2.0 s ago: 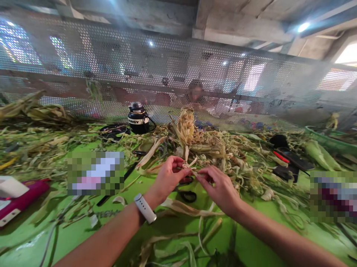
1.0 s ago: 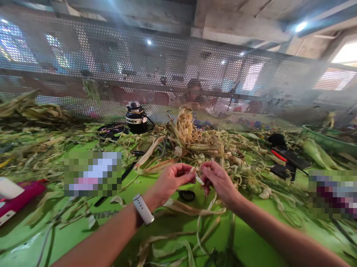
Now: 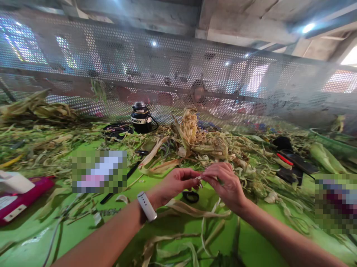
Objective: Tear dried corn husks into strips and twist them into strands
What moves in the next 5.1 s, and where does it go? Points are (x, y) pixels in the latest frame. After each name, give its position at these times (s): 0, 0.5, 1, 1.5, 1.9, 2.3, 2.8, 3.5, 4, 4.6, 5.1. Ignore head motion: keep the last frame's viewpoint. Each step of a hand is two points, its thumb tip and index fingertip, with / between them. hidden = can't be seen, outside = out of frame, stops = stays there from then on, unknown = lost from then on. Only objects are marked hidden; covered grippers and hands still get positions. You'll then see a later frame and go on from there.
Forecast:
left hand: (204, 183)/(204, 179) (201, 179)/(201, 174) (203, 177)/(197, 174) (202, 178)/(197, 174) (203, 179)/(198, 175) (205, 182)/(198, 177) (205, 181)/(200, 176) (203, 179)/(201, 173) (201, 180)/(200, 174) (200, 176)/(198, 174) (200, 181)/(195, 163)
right hand: (203, 178)/(202, 175) (205, 176)/(206, 175) (203, 177)/(205, 181) (203, 177)/(204, 181) (205, 178)/(208, 183) (206, 178)/(207, 183) (206, 175)/(207, 179) (204, 174)/(204, 175) (205, 177)/(203, 174) (204, 182)/(199, 175) (203, 180)/(201, 175)

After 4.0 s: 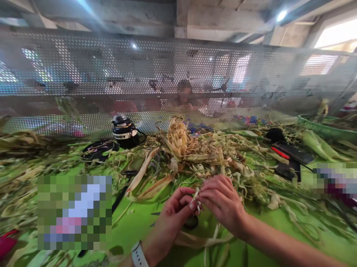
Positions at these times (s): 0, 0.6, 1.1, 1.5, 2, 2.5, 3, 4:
small pale corn husk strip: (197, 199) (195, 197) (195, 202) (200, 212) (198, 206) (198, 207) (199, 202) (190, 190)
left hand: (196, 203)/(195, 195) (194, 200)/(193, 195) (196, 206)/(189, 179) (202, 213)/(197, 188) (200, 213)/(198, 194) (199, 214)/(198, 200) (196, 211)/(198, 202) (192, 196)/(192, 197)
right hand: (201, 199)/(198, 197) (200, 205)/(193, 199) (198, 203)/(196, 195) (197, 201)/(199, 206) (196, 194)/(198, 200) (196, 192)/(198, 197) (203, 185)/(205, 192) (207, 177)/(205, 182)

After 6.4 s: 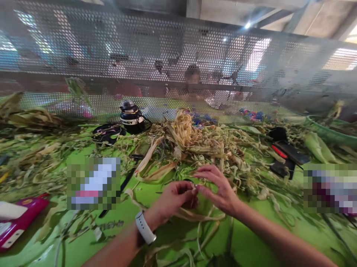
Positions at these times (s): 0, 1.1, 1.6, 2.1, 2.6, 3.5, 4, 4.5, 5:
small pale corn husk strip: (195, 188) (195, 192) (189, 175) (191, 179) (188, 177) (194, 179) (194, 181) (193, 180) (193, 184)
left hand: (201, 191)/(199, 195) (199, 190)/(197, 197) (190, 179)/(191, 173) (193, 180)/(195, 177) (190, 178)/(192, 174) (192, 182)/(192, 182) (193, 186)/(195, 185) (193, 187)/(197, 184) (193, 188)/(195, 175)
right hand: (200, 188)/(196, 183) (199, 180)/(206, 189) (199, 186)/(198, 192) (193, 193)/(194, 202) (193, 195)/(194, 203) (196, 184)/(196, 190) (197, 185)/(196, 191) (196, 184)/(194, 187) (198, 186)/(197, 192)

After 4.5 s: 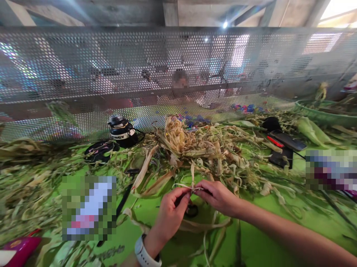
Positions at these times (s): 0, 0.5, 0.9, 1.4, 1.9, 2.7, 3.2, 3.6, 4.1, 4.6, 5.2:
small pale corn husk strip: (192, 188) (192, 191) (191, 191) (193, 193) (200, 204) (194, 194) (191, 190) (195, 196) (197, 194) (190, 197) (187, 196)
left hand: (192, 195)/(196, 191) (192, 197)/(193, 182) (192, 191)/(195, 191) (198, 196)/(196, 200) (206, 211)/(204, 222) (196, 194)/(194, 204) (192, 191)/(190, 193) (198, 198)/(196, 200) (195, 198)/(196, 198) (191, 199)/(191, 194) (191, 195)/(195, 192)
right hand: (195, 192)/(194, 195) (196, 194)/(197, 200) (199, 194)/(199, 199) (198, 191)/(206, 203) (196, 202)/(188, 199) (197, 188)/(206, 199) (196, 192)/(206, 204) (199, 188)/(208, 200) (201, 181)/(204, 193) (201, 190)/(196, 189) (199, 190)/(201, 191)

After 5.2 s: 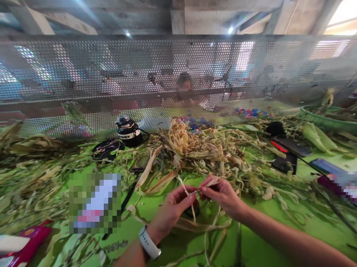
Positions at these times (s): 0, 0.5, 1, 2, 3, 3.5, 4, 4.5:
small pale corn husk strip: (190, 195) (185, 191) (191, 182) (191, 184) (197, 200) (191, 196) (186, 185) (176, 179)
left hand: (193, 194)/(197, 192) (192, 190)/(192, 194) (181, 181)/(186, 178) (189, 191)/(178, 171) (198, 202)/(201, 210) (196, 199)/(195, 210) (189, 189)/(190, 192) (181, 183)/(181, 184)
right hand: (201, 189)/(203, 191) (201, 184)/(202, 187) (201, 185)/(199, 191) (196, 195)/(192, 199) (200, 194)/(208, 205) (201, 197)/(207, 208) (224, 158)/(223, 162) (229, 149)/(228, 150)

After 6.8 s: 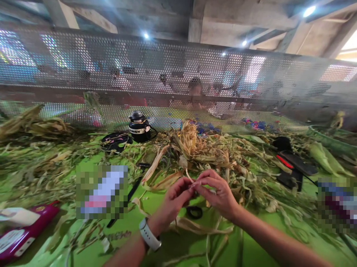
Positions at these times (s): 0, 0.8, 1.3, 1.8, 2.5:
small pale corn husk strip: (192, 183) (188, 181) (177, 170) (181, 170) (196, 189)
left hand: (195, 189)/(196, 188) (191, 182)/(189, 186) (178, 172)/(177, 173) (182, 174)/(181, 175) (196, 187)/(194, 186)
right hand: (197, 187)/(193, 187) (210, 164)/(209, 166) unknown

